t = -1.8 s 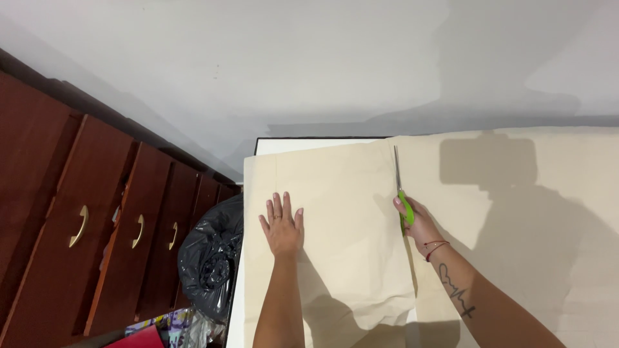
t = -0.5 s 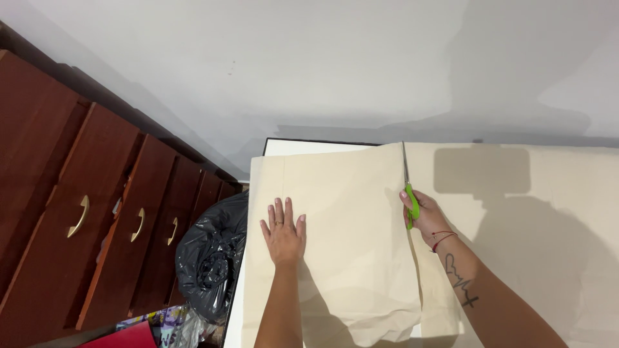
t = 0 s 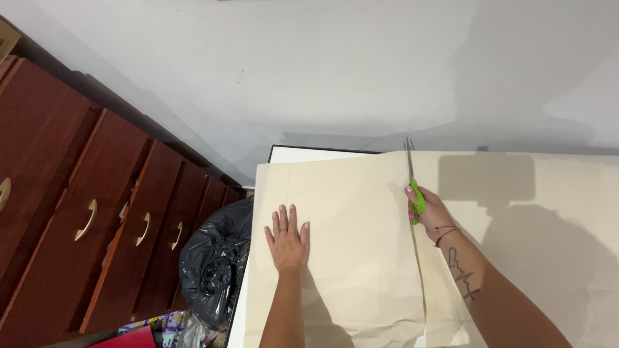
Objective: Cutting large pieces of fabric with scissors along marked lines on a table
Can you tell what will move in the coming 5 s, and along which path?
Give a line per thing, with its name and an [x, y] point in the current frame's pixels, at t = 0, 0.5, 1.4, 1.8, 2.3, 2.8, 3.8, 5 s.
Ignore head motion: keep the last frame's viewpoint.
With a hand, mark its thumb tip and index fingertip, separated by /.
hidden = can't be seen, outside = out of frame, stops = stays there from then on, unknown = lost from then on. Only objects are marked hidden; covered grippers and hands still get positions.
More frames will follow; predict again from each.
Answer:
green-handled scissors: [413, 183] [471, 217] outside outside [582, 305] [574, 269] outside outside
large cream fabric sheet: [527, 242] [527, 242] outside outside outside outside outside outside
left hand: [307, 222]/[293, 207] [312, 230]/[301, 217] outside outside [360, 303]/[332, 257] [359, 317]/[336, 283] outside/[317, 337] outside
right hand: [406, 185]/[406, 200] [458, 230]/[466, 213] outside outside [573, 329]/[586, 292] [574, 287]/[578, 258] outside outside

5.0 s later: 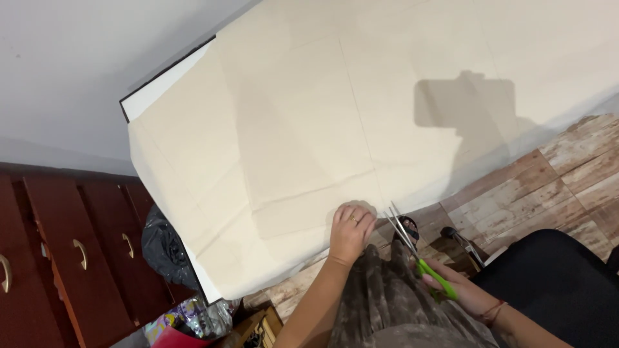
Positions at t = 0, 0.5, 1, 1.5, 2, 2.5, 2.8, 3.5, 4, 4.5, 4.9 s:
green-handled scissors: [419, 259] [426, 264] [399, 240] [399, 247] [400, 246] [394, 220] [395, 220] [394, 196] [392, 184] [388, 176] [380, 158]
large cream fabric sheet: [426, 106] [423, 106] [420, 110] [416, 111] [413, 108] [415, 103] [411, 100] [416, 100] [416, 95] [414, 88] [413, 82]
right hand: [425, 272]/[419, 255] [428, 281]/[417, 269] [395, 255]/[388, 244] [394, 261]/[388, 251] [394, 262]/[389, 252] [388, 232]/[381, 223] [389, 233]/[382, 227] [388, 203]/[386, 201] [384, 192]/[384, 192] [381, 182]/[381, 184] [375, 167]/[381, 180]

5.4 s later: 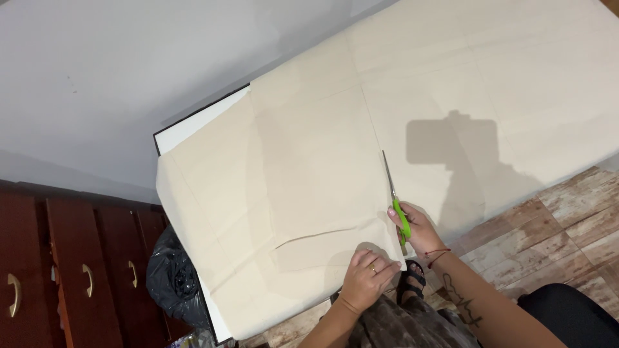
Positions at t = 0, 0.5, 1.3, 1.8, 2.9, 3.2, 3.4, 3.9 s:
green-handled scissors: [396, 201] [393, 182] [389, 165] [385, 155] [383, 130] [383, 133] [384, 134] [381, 117]
large cream fabric sheet: [445, 126] [441, 122] [438, 122] [439, 121] [436, 111] [435, 114] [435, 112] [441, 114]
right hand: [388, 209]/[395, 223] [386, 187]/[398, 202] [382, 170]/[391, 184] [378, 160]/[383, 171] [375, 134]/[375, 140] [375, 137]/[375, 145] [376, 138]/[376, 146] [374, 122]/[376, 131]

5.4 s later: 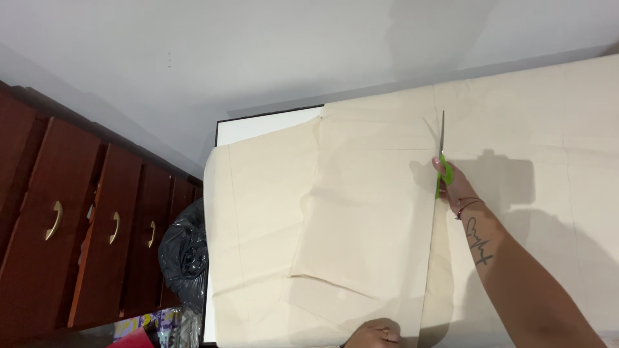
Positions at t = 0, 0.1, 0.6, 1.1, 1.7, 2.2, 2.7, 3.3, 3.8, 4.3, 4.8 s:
green-handled scissors: [442, 159] [442, 157] [443, 160] [570, 221] [604, 252] outside [502, 319] [504, 283] [486, 307] [446, 279] [440, 274]
large cream fabric sheet: [498, 198] [496, 198] [500, 196] [512, 205] [516, 210] [520, 212] [525, 215] [521, 204] stops
left hand: outside outside outside [306, 218]/[294, 207] [308, 202]/[304, 217] [292, 312]/[293, 306] outside [399, 273]/[396, 250] [428, 278]/[426, 270] [402, 251]/[393, 234] [366, 241]/[351, 219]
right hand: [433, 158]/[437, 172] [434, 156]/[438, 171] [431, 160]/[432, 173] [564, 248]/[572, 223] [610, 268]/outside outside [515, 338]/[504, 308] [505, 313]/[492, 296] [499, 321]/[476, 317] [447, 288]/[442, 273] [432, 277]/[438, 274]

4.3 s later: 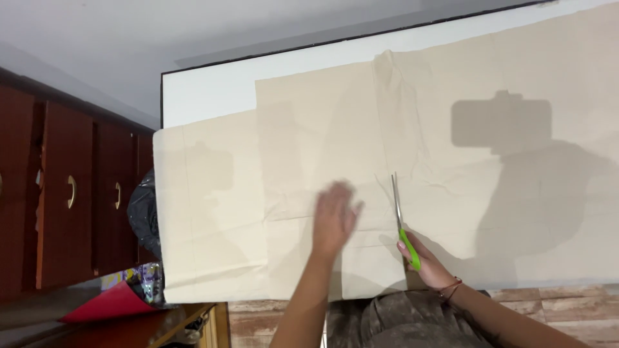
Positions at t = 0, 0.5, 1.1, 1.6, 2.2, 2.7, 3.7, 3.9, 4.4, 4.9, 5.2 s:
green-handled scissors: [402, 232] [395, 229] [398, 228] [392, 209] [394, 204] [392, 190] [387, 171] [387, 162] [381, 156] [379, 143] [376, 141]
left hand: [359, 207]/[351, 191] [326, 197]/[313, 174] stops
right hand: [400, 242]/[400, 226] [384, 233]/[396, 227] [394, 239]/[392, 234] [388, 217]/[388, 221] [390, 215]/[392, 212] [388, 198]/[388, 199] [383, 181]/[384, 185] [382, 171]/[383, 175] [375, 162]/[378, 175] [375, 148]/[378, 159] [371, 146]/[374, 160]

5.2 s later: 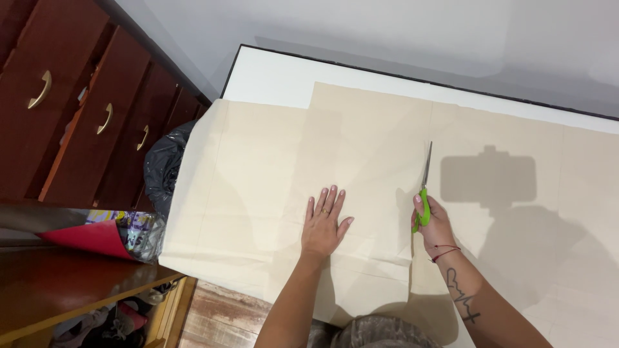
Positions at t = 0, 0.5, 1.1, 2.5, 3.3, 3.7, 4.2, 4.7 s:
green-handled scissors: [424, 190] [427, 176] [428, 160] [434, 128] [463, 133] [424, 196] [392, 196] [477, 260]
cut cream fabric panel: hidden hidden hidden [360, 199] [360, 199] [354, 210] [307, 221] [273, 201]
right hand: [417, 193]/[413, 207] [421, 178]/[416, 192] [425, 158]/[419, 174] [431, 123]/[425, 140] [443, 142]/[452, 136] [417, 213]/[429, 197] [388, 210]/[399, 191] [470, 275]/[483, 259]

